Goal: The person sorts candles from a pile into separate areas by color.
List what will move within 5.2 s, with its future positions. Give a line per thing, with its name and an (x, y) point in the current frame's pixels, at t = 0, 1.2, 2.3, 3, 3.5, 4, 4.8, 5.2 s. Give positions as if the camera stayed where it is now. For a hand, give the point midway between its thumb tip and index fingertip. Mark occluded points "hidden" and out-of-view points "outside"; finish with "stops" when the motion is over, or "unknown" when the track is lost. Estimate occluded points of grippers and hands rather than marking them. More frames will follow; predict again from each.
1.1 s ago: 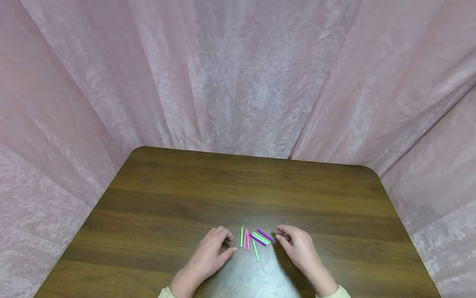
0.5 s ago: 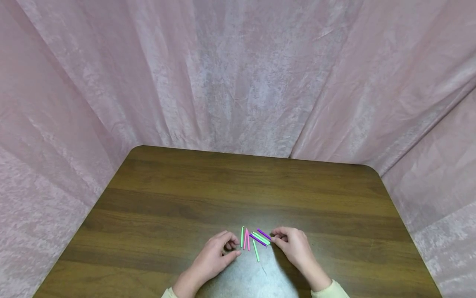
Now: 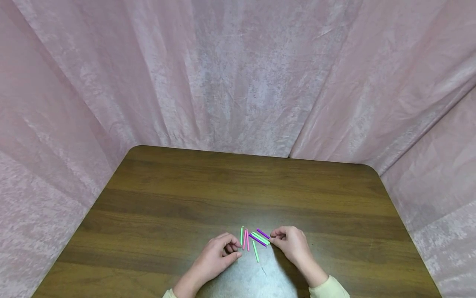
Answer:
purple candle: (265, 235) (264, 236) (265, 231) (264, 227) (263, 223) (260, 219) (258, 215) (258, 214)
right hand: (268, 238) (267, 242) (269, 236) (269, 229) (268, 224) (266, 219) (263, 214) (263, 213)

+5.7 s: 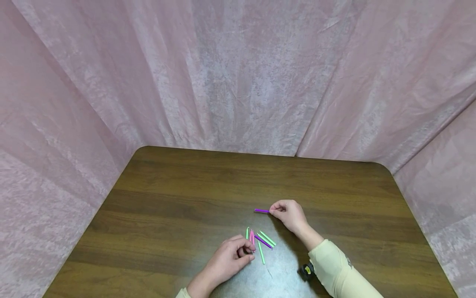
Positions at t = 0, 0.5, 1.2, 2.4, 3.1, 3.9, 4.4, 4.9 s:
left hand: (252, 253) (252, 254) (252, 253) (253, 243) (254, 235) stops

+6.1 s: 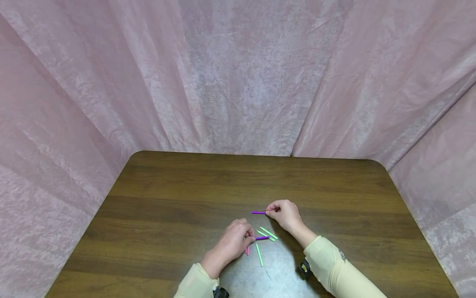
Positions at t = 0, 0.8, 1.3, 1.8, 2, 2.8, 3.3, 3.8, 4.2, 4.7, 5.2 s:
purple candle: (261, 238) (259, 232) (259, 228) (260, 226) (260, 225) (261, 219) (260, 215) (260, 213) stops
left hand: (251, 238) (249, 232) (249, 228) (251, 224) (250, 222) (251, 218) (250, 214) (250, 212) stops
right hand: (264, 212) (266, 213) (268, 216) (269, 221) (269, 222) (269, 230) (271, 232) stops

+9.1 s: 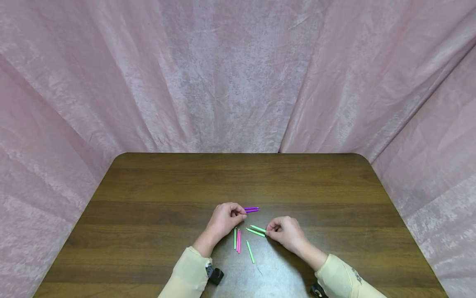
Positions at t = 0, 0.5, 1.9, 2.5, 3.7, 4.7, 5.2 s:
green candle: (259, 228) (261, 230) (271, 226) (277, 221) stops
left hand: (243, 215) (244, 218) (247, 224) (248, 225) (247, 227) stops
right hand: (264, 232) (267, 232) (277, 226) (283, 221) stops

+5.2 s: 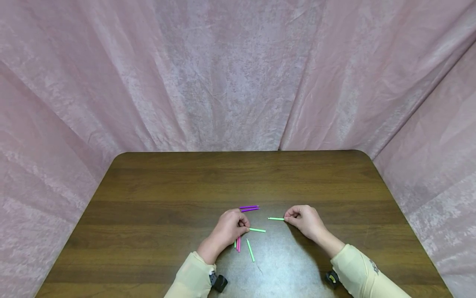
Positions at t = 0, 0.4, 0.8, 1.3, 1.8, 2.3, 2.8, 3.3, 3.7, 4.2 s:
green candle: (257, 230) (257, 229) (258, 229) (259, 228) (262, 228) (263, 227) (265, 226) (267, 226) (268, 225) (271, 225)
left hand: (246, 228) (246, 229) (247, 228) (249, 227) (250, 226) (251, 226) (253, 226) (256, 225) (257, 225) (260, 224)
right hand: (283, 219) (283, 219) (283, 219) (282, 221) (280, 226) (278, 229) (275, 232) (272, 235) (271, 238) (268, 241)

